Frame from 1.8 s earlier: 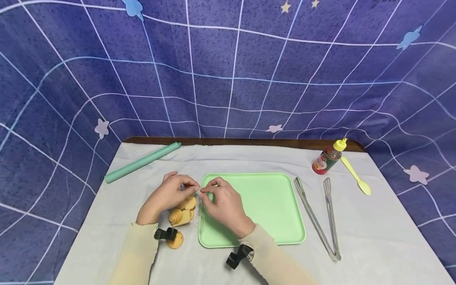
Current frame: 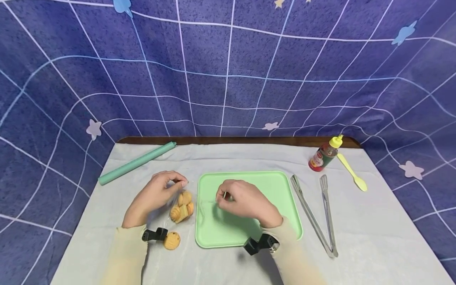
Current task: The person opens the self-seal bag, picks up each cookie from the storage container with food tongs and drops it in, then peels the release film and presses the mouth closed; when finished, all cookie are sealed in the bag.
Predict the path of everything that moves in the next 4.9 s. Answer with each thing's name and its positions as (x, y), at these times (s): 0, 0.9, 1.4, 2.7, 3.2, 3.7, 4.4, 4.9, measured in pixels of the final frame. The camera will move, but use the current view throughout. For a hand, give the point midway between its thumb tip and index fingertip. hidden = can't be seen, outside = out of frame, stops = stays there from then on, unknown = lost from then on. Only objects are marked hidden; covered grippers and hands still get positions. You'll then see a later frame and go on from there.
clear self-seal bag of cookies: (182, 207) (182, 207) (183, 207) (181, 207) (181, 208) (182, 207) (183, 206) (196, 186)
thin clear release film strip: (207, 204) (223, 253) hidden hidden hidden (223, 249) (203, 223) hidden
left hand: (181, 183) (177, 179) (179, 180) (179, 180) (179, 181) (180, 181) (174, 177) (165, 164)
right hand: (215, 201) (233, 259) (219, 279) (243, 272) (211, 260) (191, 224) (196, 211) (224, 179)

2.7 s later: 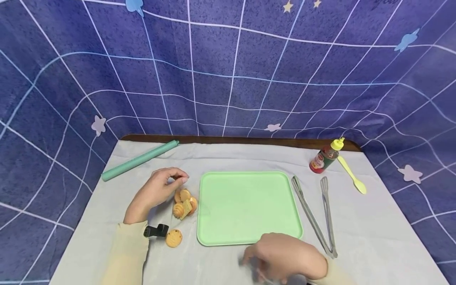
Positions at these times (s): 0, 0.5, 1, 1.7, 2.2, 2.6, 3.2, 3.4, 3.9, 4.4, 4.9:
clear self-seal bag of cookies: (185, 204) (184, 205) (185, 205) (186, 203) (201, 184) (215, 177) (218, 203) (237, 211) (226, 211) (238, 164) (257, 162)
thin clear release film strip: hidden hidden (225, 247) (206, 221) hidden hidden hidden hidden hidden hidden hidden
left hand: (182, 178) (183, 179) (184, 179) (178, 175) (171, 162) (180, 151) (215, 171) (224, 180) (223, 165) (190, 142) (201, 160)
right hand: (245, 269) (214, 257) (194, 221) (200, 209) (229, 177) (244, 163) (246, 194) (230, 183) (231, 182) (250, 151) (261, 140)

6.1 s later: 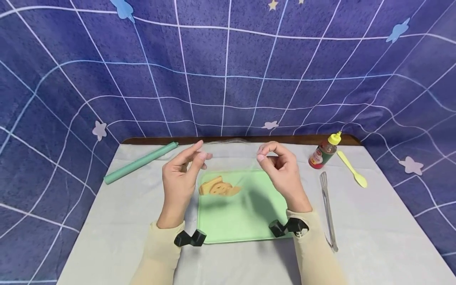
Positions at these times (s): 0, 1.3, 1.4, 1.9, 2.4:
left hand: (198, 149) (204, 159) (203, 159) (202, 161) (202, 163)

